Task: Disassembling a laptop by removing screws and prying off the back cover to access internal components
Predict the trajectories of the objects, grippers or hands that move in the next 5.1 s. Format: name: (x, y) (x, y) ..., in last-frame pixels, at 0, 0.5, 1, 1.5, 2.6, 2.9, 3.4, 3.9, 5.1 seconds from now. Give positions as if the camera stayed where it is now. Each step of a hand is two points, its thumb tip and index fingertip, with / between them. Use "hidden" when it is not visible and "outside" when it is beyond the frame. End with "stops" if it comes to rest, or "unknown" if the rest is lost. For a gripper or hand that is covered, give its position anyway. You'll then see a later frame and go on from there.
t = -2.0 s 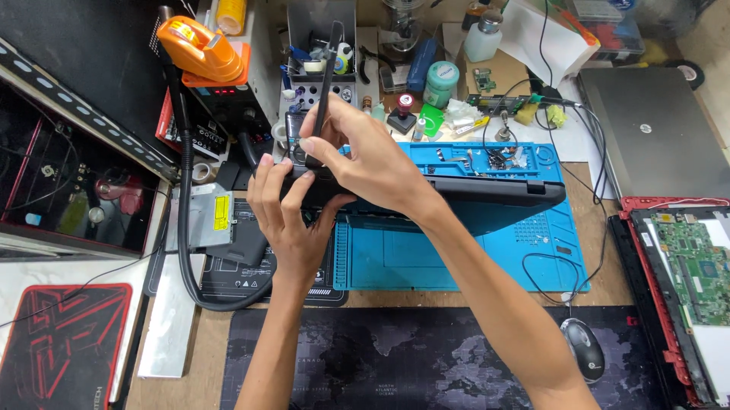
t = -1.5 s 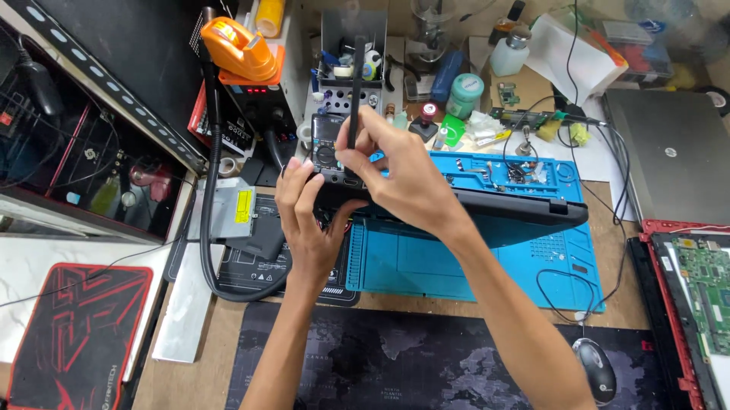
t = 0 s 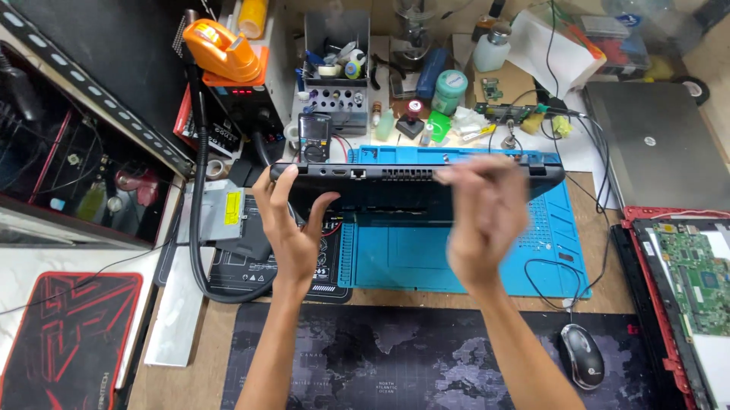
black laptop: (413, 188) (417, 191) (414, 188) (405, 195) (399, 281) (404, 290) (366, 310) (368, 308) (370, 302)
black laptop back cover: (411, 203) (416, 200) (414, 197) (408, 201) (399, 281) (404, 290) (366, 310) (368, 308) (370, 302)
black plastic pry tool: hidden (563, 217) (543, 208) (536, 197) (522, 191) (528, 197) (499, 241) (494, 259) (500, 243)
left hand: (335, 195)/(293, 168) (338, 190)/(302, 167) (339, 185)/(303, 162) (346, 198)/(305, 174) (319, 265)/(304, 264) (327, 259)/(313, 282) (345, 228)/(334, 249) (430, 217)/(393, 209) (443, 238)/(429, 233)
right hand: (475, 176)/(443, 174) (543, 220)/(523, 226) (521, 216)/(507, 221) (515, 203)/(501, 212) (509, 214)/(513, 233) (514, 224)/(505, 236) (483, 265)/(471, 280) (478, 283)/(463, 294) (483, 267)/(469, 283)

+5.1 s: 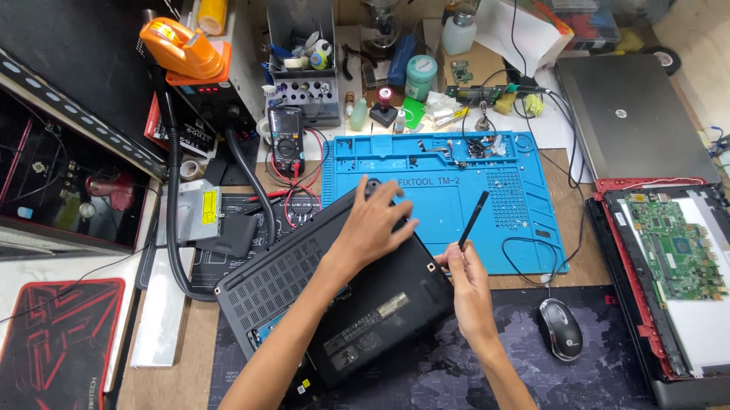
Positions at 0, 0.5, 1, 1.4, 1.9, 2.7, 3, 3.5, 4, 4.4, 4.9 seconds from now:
black laptop: (348, 290) (343, 282) (345, 279) (346, 277) (341, 276) (338, 260) (337, 257) (336, 261) (336, 262) (333, 259) (367, 245)
black laptop back cover: (348, 290) (343, 282) (345, 279) (346, 277) (341, 276) (338, 260) (337, 257) (336, 261) (336, 262) (333, 259) (367, 245)
black plastic pry tool: (471, 223) (468, 195) (486, 209) (482, 214) (490, 223) (498, 231) (490, 246) (474, 267) (437, 297) (404, 306) (480, 251)
left hand: (417, 222)/(404, 218) (430, 257)/(409, 227) (421, 234)/(399, 224) (417, 227)/(398, 226) (419, 219)/(395, 210) (409, 193)/(381, 186) (410, 193)/(381, 186) (416, 196)/(385, 189) (414, 192)/(383, 187) (412, 185)/(382, 183) (362, 133)/(341, 152)
right hand: (455, 248)/(444, 264) (454, 222)/(443, 236) (455, 228)/(458, 217) (440, 231)/(452, 224) (454, 233)/(464, 231) (469, 227)/(479, 228) (472, 236)/(478, 241) (451, 261)/(462, 265) (412, 297)/(422, 299) (366, 325)/(392, 324) (428, 277)/(463, 274)

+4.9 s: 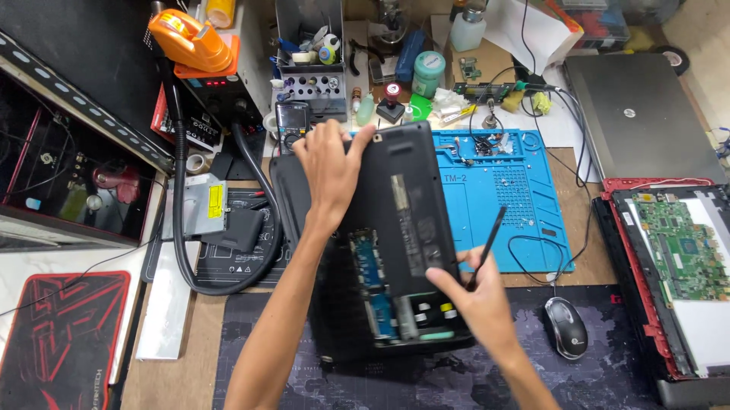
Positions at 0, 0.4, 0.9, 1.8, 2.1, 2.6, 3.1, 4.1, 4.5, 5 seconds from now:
black laptop: (374, 239) (407, 206) (407, 197) (408, 195) (412, 195) (413, 197) (407, 197) (416, 187) stops
black laptop back cover: (374, 239) (407, 210) (402, 206) (408, 203) (411, 201) (413, 201) (407, 202) (415, 194) stops
black plastic pry tool: (487, 247) (497, 148) (470, 146) (571, 119) (541, 136) (540, 141) (509, 140) (608, 116) (659, 134) (610, 170)
left hand: (370, 127)/(348, 146) (281, 151)/(289, 179) (276, 208)/(295, 219) (433, 199)/(401, 187) (450, 196)/(399, 191) (451, 197)/(398, 190) (449, 196)/(396, 189) (451, 183)/(395, 180) (450, 180)/(394, 177) (448, 176)/(395, 171)
right hand: (434, 272)/(470, 270) (456, 228)/(494, 204) (446, 208)/(482, 187) (544, 147)/(521, 159) (501, 173)/(500, 159) (500, 174)/(498, 159) (474, 172)/(473, 164) (566, 144)/(570, 143) (620, 151)/(623, 145) (589, 178)/(586, 172)

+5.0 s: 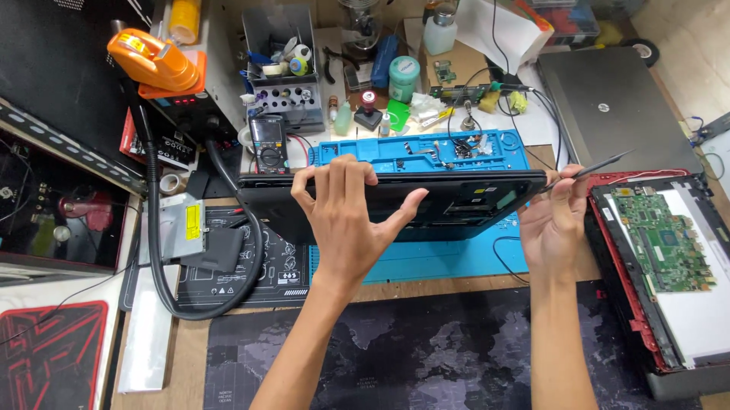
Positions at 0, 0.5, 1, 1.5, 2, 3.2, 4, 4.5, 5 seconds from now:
black plastic pry tool: (587, 172) (566, 179) (543, 195) (536, 198) (538, 201) (538, 199) (529, 210) (524, 217) (524, 219)
left hand: (424, 191)/(369, 189) (422, 184)/(367, 182) (421, 176)/(366, 176) (422, 183)/(366, 183) (421, 183)/(365, 182) (394, 191)/(348, 160) (290, 221)/(272, 198) stops
right hand: (567, 181)/(565, 175) (536, 194)/(543, 180) (515, 207)/(518, 194) (508, 208)/(518, 187) (516, 213)/(529, 206) (532, 210)/(520, 221) (524, 223)/(509, 234) (519, 228)/(503, 238) (518, 231)/(502, 238)

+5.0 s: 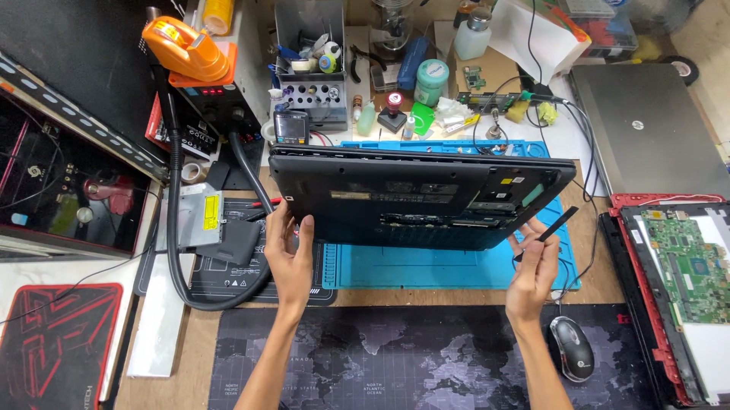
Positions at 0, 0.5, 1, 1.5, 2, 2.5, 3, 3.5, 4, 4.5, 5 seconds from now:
black laptop: (420, 198) (415, 192) (414, 226) (408, 252) stops
black laptop back cover: (420, 203) (415, 195) (414, 226) (408, 250) (410, 254) (406, 255) stops
black plastic pry tool: (550, 231) (545, 215) (541, 220) (510, 230) (502, 231) (494, 232) (488, 225) (453, 208) (427, 209) (383, 168) (341, 131)
left hand: (307, 218)/(292, 192) (320, 214)/(290, 188) (316, 231)/(303, 213) (320, 247)/(312, 237) (326, 251)/(316, 237) (318, 234)/(313, 215) (318, 196)/(321, 181) stops
right hand: (542, 243)/(524, 249) (534, 232)/(519, 242) (536, 241)/(524, 255) (510, 251)/(506, 267) (504, 256)/(505, 271) (499, 261)/(497, 257) (496, 245)/(488, 250) (464, 232)/(458, 212) (449, 211)/(450, 206) (402, 164)/(404, 158) (344, 124)/(346, 119)

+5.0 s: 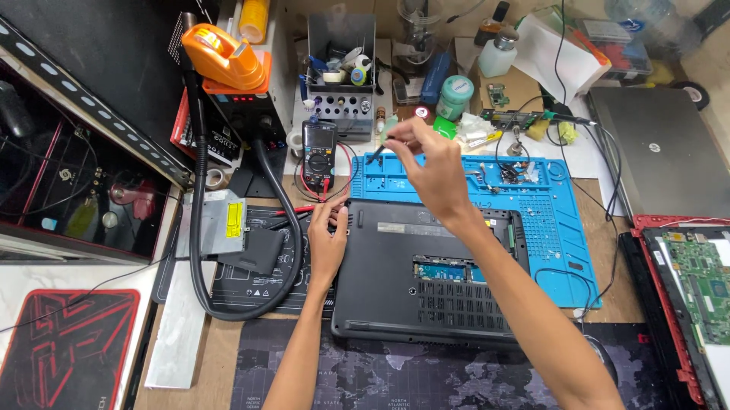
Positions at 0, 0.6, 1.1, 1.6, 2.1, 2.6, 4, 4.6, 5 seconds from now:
black laptop: (429, 273) (429, 273) (429, 273) (429, 273) (438, 275) (444, 278) (476, 351) stops
black laptop back cover: (429, 271) (429, 271) (429, 271) (429, 271) (435, 271) (435, 270) (436, 270) (458, 243) (428, 261)
black plastic pry tool: (382, 148) (342, 109) hidden hidden hidden hidden hidden hidden hidden
left hand: (344, 209)/(347, 195) (342, 209)/(345, 195) (344, 208)/(347, 194) (344, 210)/(347, 196) (348, 233)/(351, 216) (347, 264)/(343, 251) (352, 264)/(349, 236) (341, 258)/(330, 224) (259, 283)/(298, 227)
right hand: (386, 141)/(388, 137) (338, 104)/(339, 102) (331, 110)/(325, 114) (406, 200)/(406, 179) (512, 260)/(529, 238) (520, 260)/(527, 242) (520, 258)/(528, 240) (576, 244)/(610, 212) (567, 326)/(598, 309)

